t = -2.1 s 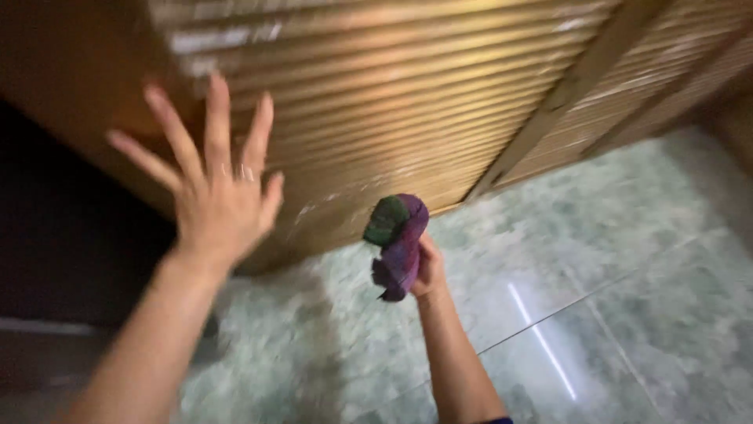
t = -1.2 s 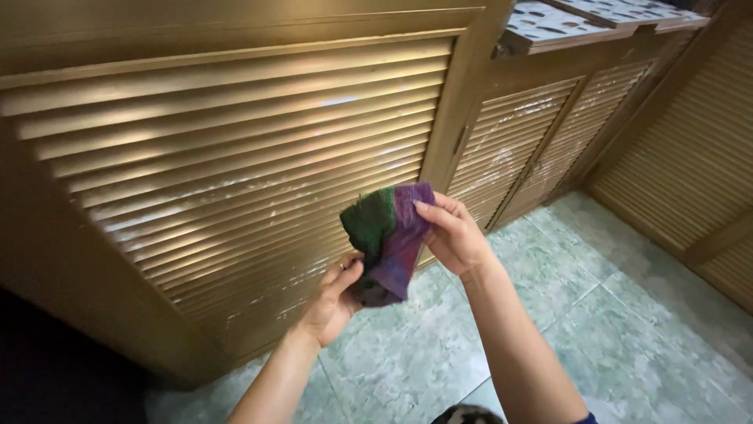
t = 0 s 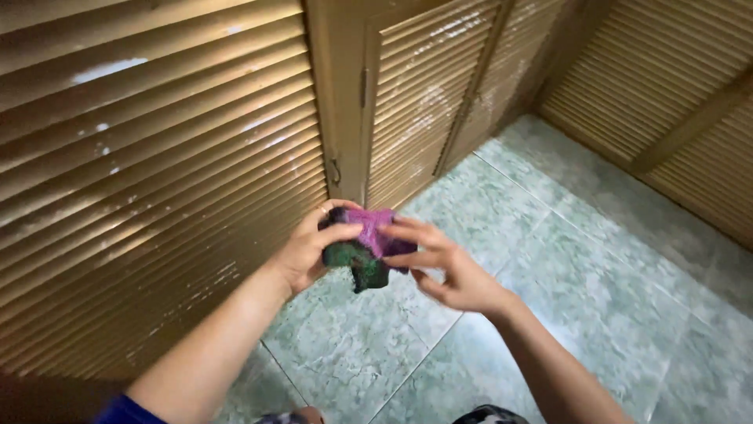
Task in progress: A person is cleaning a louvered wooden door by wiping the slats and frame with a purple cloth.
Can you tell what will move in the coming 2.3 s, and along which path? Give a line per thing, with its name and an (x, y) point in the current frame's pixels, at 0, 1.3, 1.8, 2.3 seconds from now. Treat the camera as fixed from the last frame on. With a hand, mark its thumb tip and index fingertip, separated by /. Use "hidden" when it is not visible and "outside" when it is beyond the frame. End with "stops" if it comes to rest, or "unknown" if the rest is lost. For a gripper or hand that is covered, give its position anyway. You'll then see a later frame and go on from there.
purple and green cloth: (367, 244) (351, 101) (346, 42) hidden
left hand: (358, 224)/(365, 207) (354, 235)/(364, 223) (340, 261)/(349, 253) (332, 267)/(337, 262)
right hand: (417, 263)/(390, 247) (348, 106)/(356, 79) (349, 56)/(357, 23) unknown

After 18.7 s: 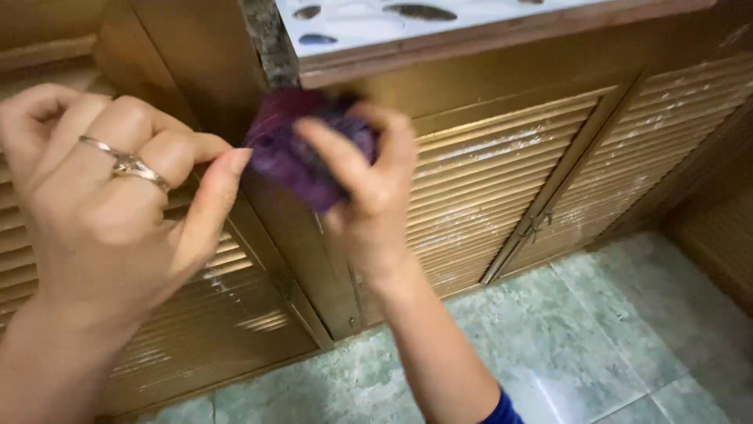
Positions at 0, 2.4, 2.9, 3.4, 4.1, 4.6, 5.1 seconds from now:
purple and green cloth: (306, 147) (345, 167) (562, 125) (615, 117) (577, 133) (444, 159) (572, 124)
right hand: (287, 155)/(307, 119) (362, 180)/(380, 150) (561, 137)/(595, 105) (632, 114)/(635, 89) (588, 133)/(602, 91) (434, 159)/(457, 132) (579, 122)/(616, 101)

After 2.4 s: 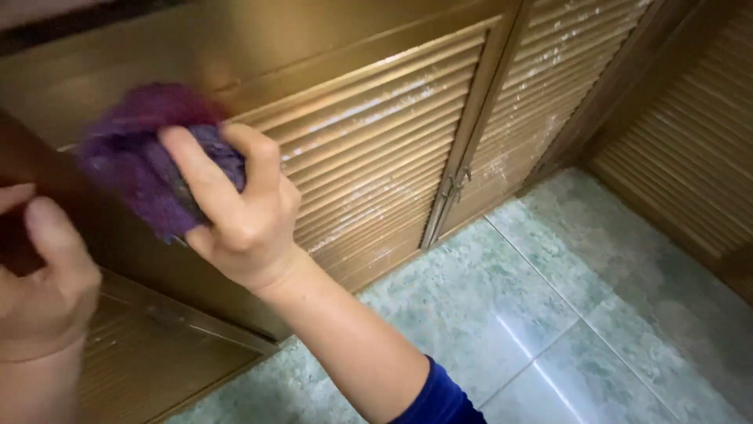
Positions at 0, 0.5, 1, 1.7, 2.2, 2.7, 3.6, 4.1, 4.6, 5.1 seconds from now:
purple and green cloth: (159, 159) (440, 70) (492, 52) (453, 76) (292, 129) (453, 67) (189, 244) (195, 242) (219, 223) (354, 113)
right hand: (198, 172)/(201, 129) (443, 84)/(468, 41) (509, 47)/(505, 17) (466, 75)/(468, 21) (285, 130)/(294, 92) (460, 64)/(489, 33) (187, 246)/(184, 217) (202, 236)/(191, 215) (224, 228)/(221, 205) (361, 122)/(363, 97)

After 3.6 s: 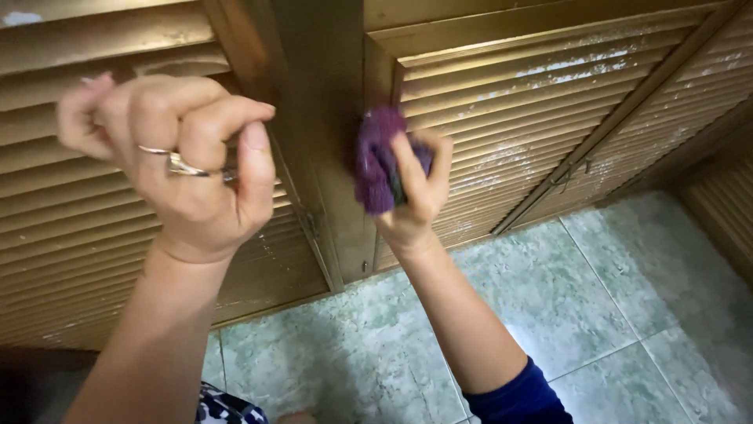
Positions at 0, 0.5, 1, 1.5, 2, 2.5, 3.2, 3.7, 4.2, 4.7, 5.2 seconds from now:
purple and green cloth: (384, 159) (384, 159) (414, 146) (565, 69) (505, 100) (483, 102) (564, 86) (646, 88) (629, 83) (609, 78) (632, 87)
left hand: (240, 119)/(260, 115) (225, 127)/(250, 126) (300, 136)/(319, 144) (304, 144)/(322, 146) (321, 131)/(339, 140) (333, 134)/(340, 126) (281, 142)/(291, 130) (284, 141)/(293, 131) (289, 143)/(297, 131) (296, 139)/(300, 129) (312, 139)/(318, 131)
right hand: (375, 162)/(395, 132) (384, 157)/(399, 131) (406, 153)/(436, 127) (562, 80)/(590, 53) (498, 97)/(532, 69) (493, 96)/(521, 71) (570, 80)/(611, 48) (651, 86)/(687, 66) unknown

